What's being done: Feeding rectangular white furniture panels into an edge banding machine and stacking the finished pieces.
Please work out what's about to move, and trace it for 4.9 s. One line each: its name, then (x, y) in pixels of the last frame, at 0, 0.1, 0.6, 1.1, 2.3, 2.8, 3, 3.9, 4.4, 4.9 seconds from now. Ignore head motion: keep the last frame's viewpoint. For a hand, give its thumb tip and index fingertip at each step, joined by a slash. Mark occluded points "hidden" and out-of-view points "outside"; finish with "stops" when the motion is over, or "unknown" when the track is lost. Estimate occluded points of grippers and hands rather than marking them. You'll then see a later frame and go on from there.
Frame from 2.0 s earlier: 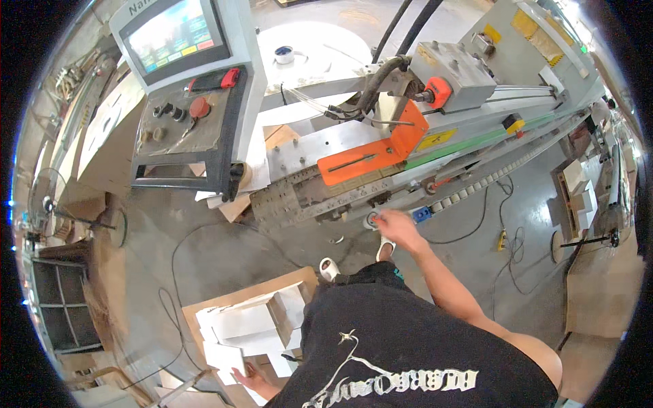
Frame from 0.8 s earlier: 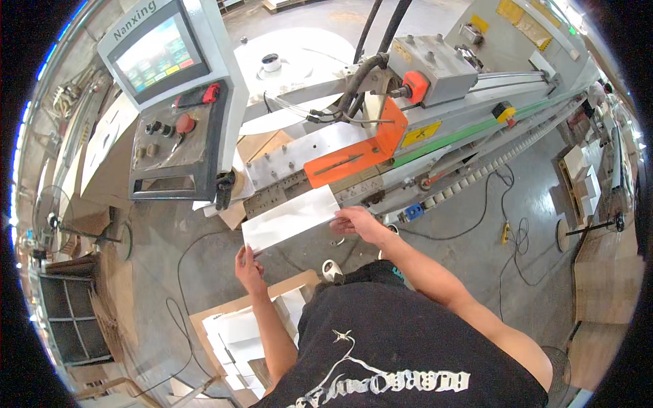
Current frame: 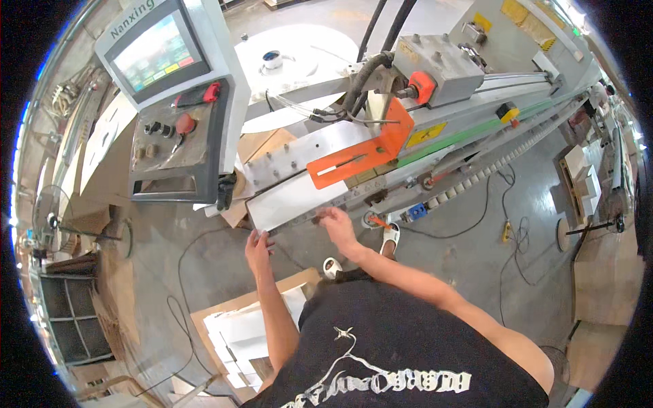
white rectangular panel: (292, 201) (293, 198) (316, 191) (357, 176) hidden hidden hidden hidden hidden hidden
small stack of white panels: hidden hidden hidden hidden (261, 341) (261, 342) (263, 346) (269, 366) (240, 333) (236, 327)
left hand: (265, 234)/(256, 231) (267, 232)/(258, 228) (291, 225)/(282, 217) (337, 207)/(333, 194) (274, 339)/(285, 335) (273, 352)/(279, 344) (266, 353)/(272, 347) (270, 374)/(273, 364) (242, 342)/(248, 330) (267, 344)/(277, 341)
right hand: (325, 219)/(320, 214) (328, 210)/(324, 204) (357, 198)/(355, 191) (399, 181)/(396, 173) (412, 196)/(422, 196) (375, 212)/(381, 213) (344, 237)/(349, 234) (307, 279)/(308, 272) (224, 316)/(237, 317) (231, 296)/(241, 303)

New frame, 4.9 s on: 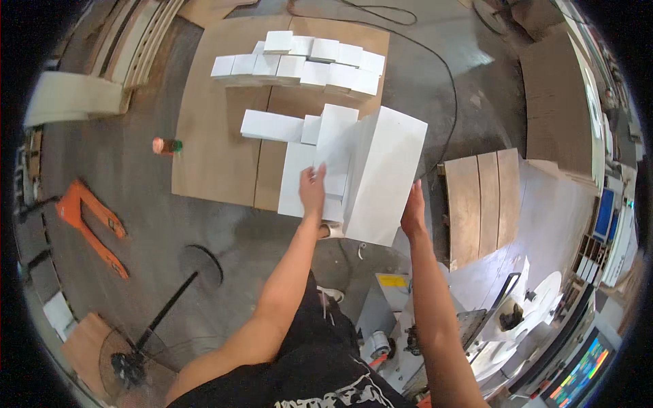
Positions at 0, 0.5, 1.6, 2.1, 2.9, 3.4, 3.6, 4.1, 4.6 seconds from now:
stack of white panels: (335, 146) (335, 146) (316, 152) (318, 155) (300, 256) (363, 266) (395, 232) (376, 193) (372, 179)
left hand: (323, 170)/(312, 170) (311, 175)/(306, 186) (308, 167)/(302, 165) (313, 170)/(304, 166) (244, 254)/(256, 208) (348, 239)/(363, 209) (401, 213)/(400, 186) (345, 130)/(329, 111) (332, 154)/(353, 160)
right hand: (418, 183)/(397, 177) (390, 253)/(389, 250) (389, 273)/(386, 271) (387, 267)/(384, 266) (373, 261)/(391, 215) (362, 313)/(369, 275) (369, 292)/(372, 260) (347, 246)/(341, 230) (421, 245)/(405, 234)

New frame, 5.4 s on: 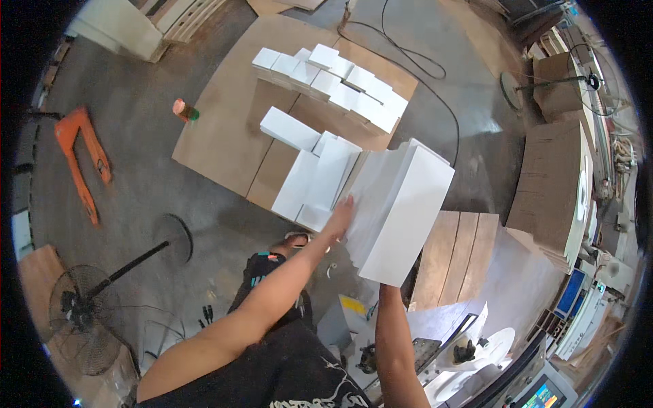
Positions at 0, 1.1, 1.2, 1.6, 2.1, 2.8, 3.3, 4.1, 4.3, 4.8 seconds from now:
stack of white panels: (406, 214) (380, 203) (369, 194) (396, 202) (397, 239) (404, 233) stops
white rectangular panel: hidden hidden hidden hidden hidden (420, 352) (419, 346) (374, 387) (369, 388) hidden
left hand: (351, 196)/(350, 203) (388, 173)/(392, 173) (368, 176)/(372, 175) (365, 180)/(364, 174) (363, 138)/(357, 132) (438, 306)/(435, 303) (435, 310)/(441, 301) (387, 369)/(393, 359) (372, 383)/(378, 374) (413, 318)/(416, 311)

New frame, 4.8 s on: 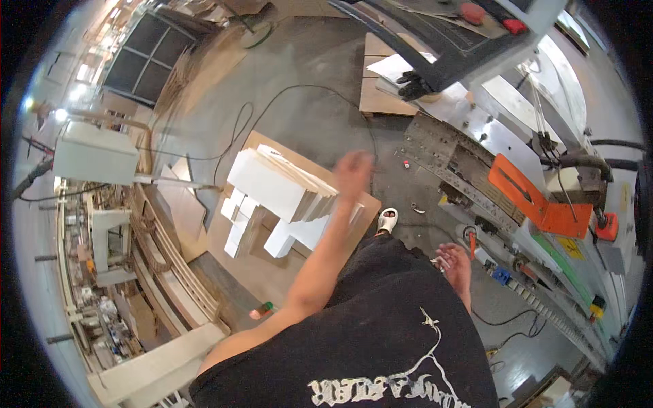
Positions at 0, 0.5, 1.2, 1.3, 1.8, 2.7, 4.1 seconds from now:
white rectangular panel: (265, 184) (262, 185) (348, 175) (377, 177) (448, 163) (469, 167) hidden
left hand: (367, 160)/(365, 155) (280, 173)/(242, 184) (348, 166)/(326, 159) (368, 173)/(348, 159) (396, 142)/(389, 137) (410, 148)/(409, 141) (277, 169)/(242, 185)
right hand: (456, 249)/(451, 244) (419, 200)/(414, 197) (374, 234)/(377, 210) (391, 229)/(395, 215) (467, 206)/(461, 201) (470, 194)/(474, 186) (448, 209)/(441, 203)

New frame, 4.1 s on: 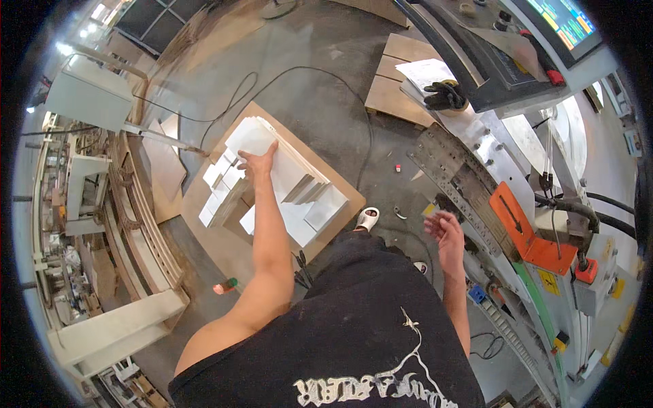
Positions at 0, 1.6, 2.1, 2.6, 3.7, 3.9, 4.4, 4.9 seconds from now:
white rectangular panel: (265, 159) (449, 169) (470, 191) (494, 230) hidden hidden hidden hidden
white rectangular panel: hidden hidden hidden hidden (290, 156) (383, 176) (452, 171) (462, 176)
left hand: (276, 145)/(236, 154) (404, 142)/(402, 131) (429, 168)/(431, 156) (469, 212)/(471, 202) (299, 148)/(267, 145) (371, 157)/(355, 154) (407, 143)/(399, 133) (415, 152)/(414, 146)
right hand: (445, 220)/(438, 213) (451, 215)/(449, 206) (477, 232)/(483, 227) (496, 266)/(501, 264) (415, 236)/(416, 223) (397, 236)/(400, 218) (471, 216)/(465, 210) (470, 213)/(472, 206)

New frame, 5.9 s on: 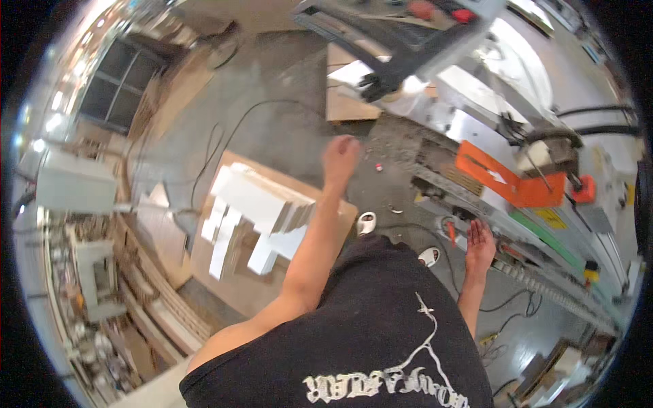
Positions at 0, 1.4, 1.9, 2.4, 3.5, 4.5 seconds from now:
white rectangular panel: (248, 198) (410, 160) (423, 152) (476, 186) hidden hidden
white rectangular panel: hidden hidden hidden hidden (249, 203) (401, 166)
left hand: (356, 145)/(352, 140) (363, 143)/(354, 136) (372, 148)/(369, 139) (437, 181)/(438, 167) (262, 198)/(227, 209) (356, 153)/(346, 147)
right hand: (483, 230)/(481, 221) (439, 188)/(434, 186) (449, 188)/(445, 182) (492, 218)/(495, 212) (432, 218)/(428, 213) (434, 201)/(428, 197)

